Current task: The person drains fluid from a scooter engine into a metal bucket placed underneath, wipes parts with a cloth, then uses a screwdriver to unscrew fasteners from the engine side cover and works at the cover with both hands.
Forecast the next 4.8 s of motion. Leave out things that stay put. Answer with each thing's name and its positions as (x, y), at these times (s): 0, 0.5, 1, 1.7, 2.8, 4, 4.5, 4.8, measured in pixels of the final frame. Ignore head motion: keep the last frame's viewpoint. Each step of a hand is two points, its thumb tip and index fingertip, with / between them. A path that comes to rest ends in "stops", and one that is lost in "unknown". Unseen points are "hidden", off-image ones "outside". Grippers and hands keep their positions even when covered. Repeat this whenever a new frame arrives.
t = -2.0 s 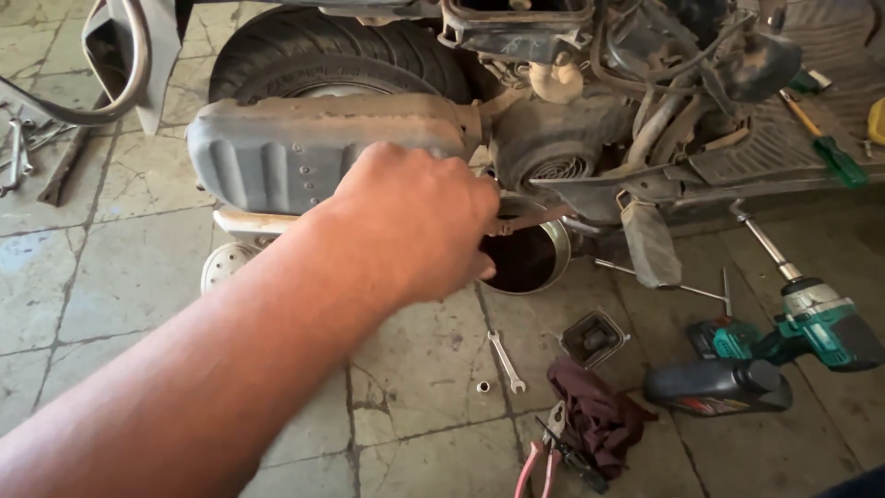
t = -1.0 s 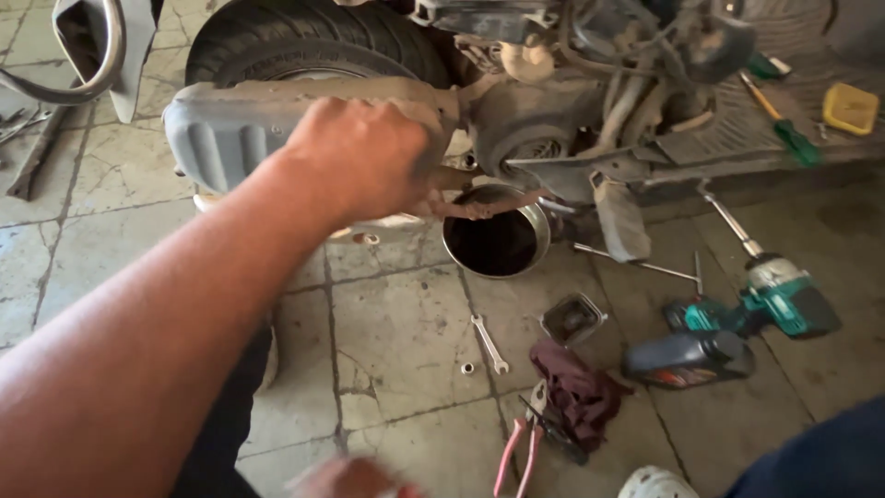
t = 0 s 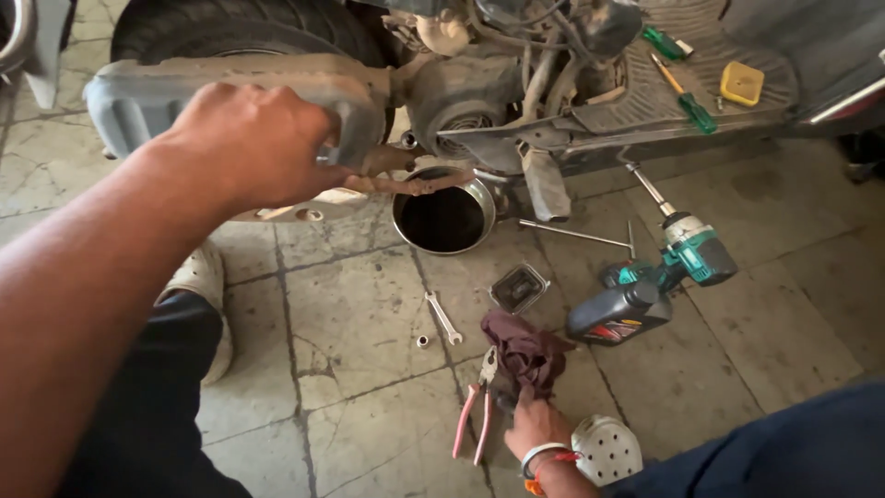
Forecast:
maroon cloth rag: (527, 351) (527, 351) (500, 361) (420, 206) (455, 230) (395, 150) (371, 158) (356, 117)
black oil dipstick cap: (509, 401) hidden hidden (630, 191) (541, 200) (519, 226) (508, 203) (575, 175)
left hand: (350, 184)/(315, 156) (354, 183)/(323, 143) (364, 206)/(334, 160) (458, 142)/(451, 127) (449, 133)/(448, 103) (439, 78)/(460, 87) (421, 96)/(419, 90) outside/(367, 9)
right hand: (514, 424)/(528, 392) (505, 395)/(523, 375) (496, 339)/(507, 331) (606, 205)/(582, 137) (531, 228)/(549, 193) (514, 251)/(561, 207) (525, 251)/(557, 208) (566, 240)/(629, 187)

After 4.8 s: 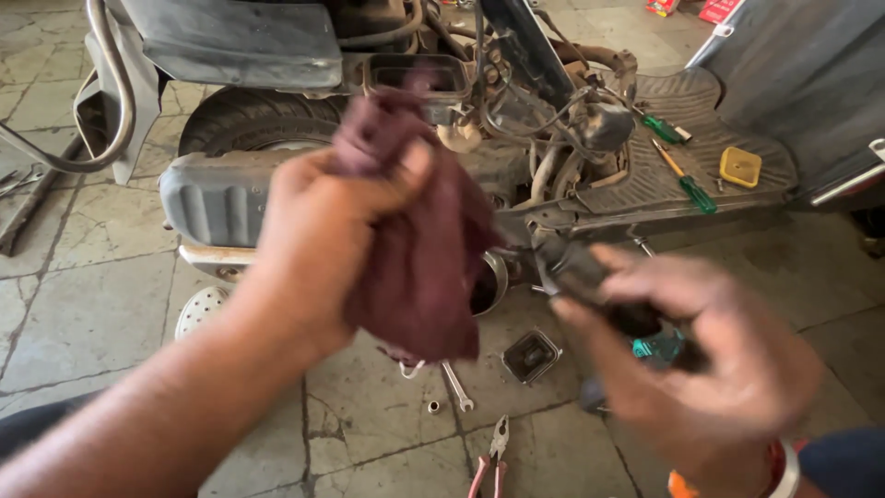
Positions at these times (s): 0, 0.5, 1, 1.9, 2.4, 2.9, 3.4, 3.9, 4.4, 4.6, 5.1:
maroon cloth rag: (419, 235) (470, 286) (469, 301) (484, 326) (433, 283) (450, 304) (463, 382) (507, 478) stops
black oil dipstick cap: (570, 270) (546, 325) (545, 332) (557, 337) (537, 318) (559, 346) (646, 285) (630, 269) (490, 302) (444, 283) (425, 227)
left hand: (419, 159)/(427, 157) (502, 237)/(511, 219) (504, 243)/(508, 232) (503, 254)/(509, 251) (452, 210)/(464, 202) (459, 226)/(462, 214) (458, 283)/(469, 288) (532, 492)/(485, 421) (501, 338)/(482, 347) (447, 299)/(439, 313) (436, 241)/(413, 235)
right hand: (567, 316)/(608, 281) (563, 308)/(563, 288) (546, 327)/(602, 301) (566, 322)/(601, 311) (569, 337)/(610, 337) (602, 328)/(600, 327) (693, 279)/(652, 263) (672, 280)/(632, 247) (497, 305)/(485, 313) (502, 279)/(488, 291) (556, 248)/(596, 235)

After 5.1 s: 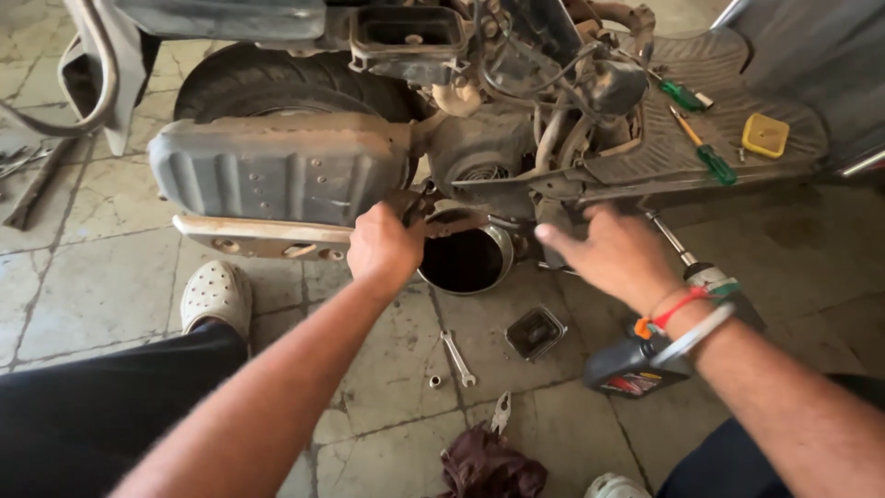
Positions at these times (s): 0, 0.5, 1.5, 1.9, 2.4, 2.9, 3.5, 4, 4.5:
black oil dipstick cap: (412, 208) (421, 208) (447, 208) (446, 199) (443, 193) (447, 195) (446, 198) stops
left hand: (423, 221)/(400, 216) (429, 213)/(422, 202) (454, 210)/(447, 207) (450, 203)/(441, 209) (447, 206)/(448, 201) (450, 209)/(454, 199) (449, 203)/(441, 208) (445, 204)/(437, 220) (453, 206)/(445, 220)
right hand: (546, 231)/(591, 219) (535, 247)/(579, 247) (550, 248)/(599, 234) (550, 249)/(599, 236) (550, 250)/(596, 237) stops

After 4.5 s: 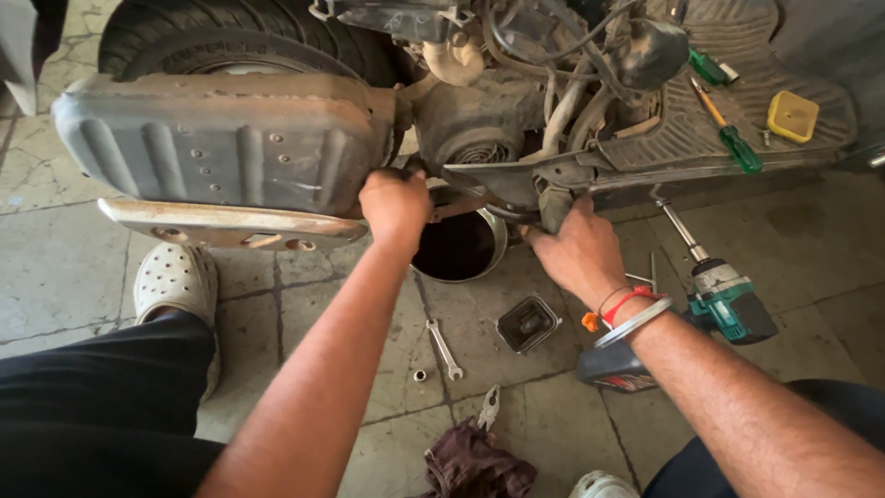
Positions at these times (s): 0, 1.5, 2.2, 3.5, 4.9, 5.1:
black oil dipstick cap: (413, 165) (417, 175) (420, 176) (425, 168) (379, 172) (379, 172)
pink-handled pliers: (488, 409) (488, 409) (488, 409) (488, 409) hidden (375, 372)
left hand: (419, 169)/(409, 186) (409, 176)/(411, 194) (415, 174)/(422, 196) (427, 183)/(420, 185) (257, 125)/(220, 87) (237, 119)/(199, 85)
right hand: (526, 230)/(580, 210) (528, 233)/(583, 210) (528, 232)/(582, 211) (557, 214)/(565, 219) (435, 418)/(432, 431) (383, 346)/(380, 343)

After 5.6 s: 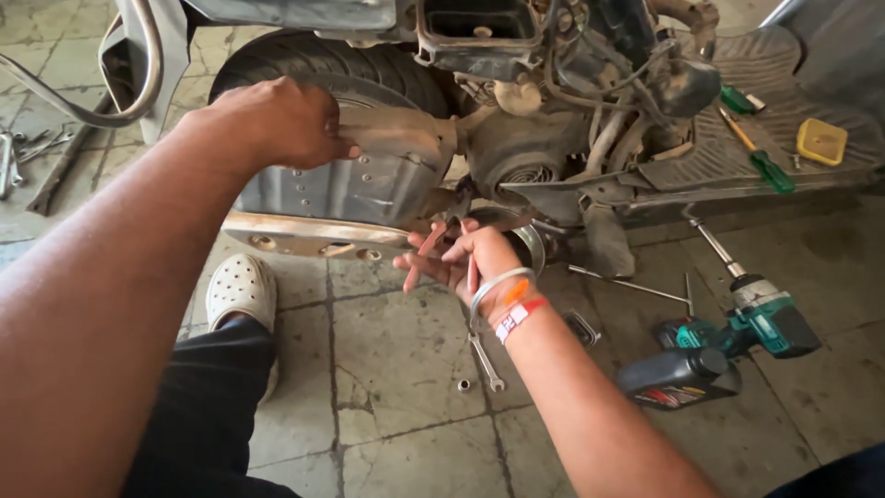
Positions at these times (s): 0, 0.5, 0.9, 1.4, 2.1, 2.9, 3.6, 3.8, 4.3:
pink-handled pliers: (445, 242) (433, 237) (437, 246) (452, 300) (544, 413) (544, 431) stops
green-handled screwdriver with yellow shaft: (756, 154) (756, 154) (756, 154) (756, 154) (756, 154) (756, 160) outside outside (855, 347)
left hand: (360, 157)/(330, 134) (356, 162)/(323, 139) (356, 168)/(322, 142) (362, 163)/(329, 137) (361, 165)/(325, 158) (360, 168)/(337, 146) (491, 367)/(491, 359) (525, 406)/(523, 398) (538, 423)/(540, 414)
right hand: (455, 255)/(450, 229) (430, 224)/(421, 230) (432, 239)/(427, 231) (448, 318)/(436, 317) (543, 400)/(555, 408) (758, 183)/(778, 180) outside outside (818, 234)/(791, 251)

